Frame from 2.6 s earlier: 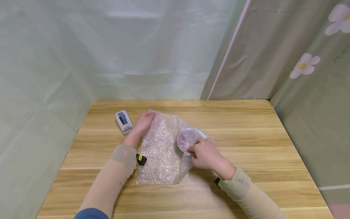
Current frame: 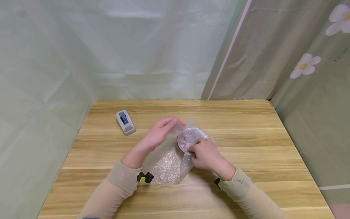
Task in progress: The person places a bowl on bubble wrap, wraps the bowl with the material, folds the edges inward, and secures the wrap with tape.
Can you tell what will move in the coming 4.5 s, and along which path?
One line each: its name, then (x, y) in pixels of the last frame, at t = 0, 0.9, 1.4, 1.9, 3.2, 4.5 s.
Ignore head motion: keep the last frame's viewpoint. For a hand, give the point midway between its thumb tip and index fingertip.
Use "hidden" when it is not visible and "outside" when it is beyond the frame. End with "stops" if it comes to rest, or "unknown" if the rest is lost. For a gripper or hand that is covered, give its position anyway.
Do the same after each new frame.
sheet of bubble wrap: (173, 153) (180, 156) (180, 157) (180, 157) (175, 151) (174, 151)
small pink bowl: (190, 141) (190, 141) hidden hidden (185, 135) (186, 135)
left hand: (174, 123) (185, 139) (186, 144) (190, 150) (181, 151) (174, 150)
right hand: (185, 155) (185, 154) (184, 153) (192, 146) (183, 140) (181, 144)

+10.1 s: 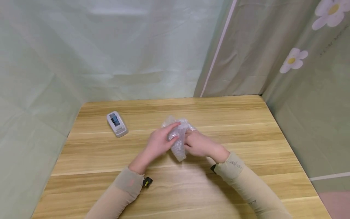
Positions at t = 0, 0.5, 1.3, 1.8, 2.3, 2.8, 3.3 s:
left hand: (174, 130) (174, 137) (176, 142) (177, 144) (177, 146) (175, 141) (124, 134)

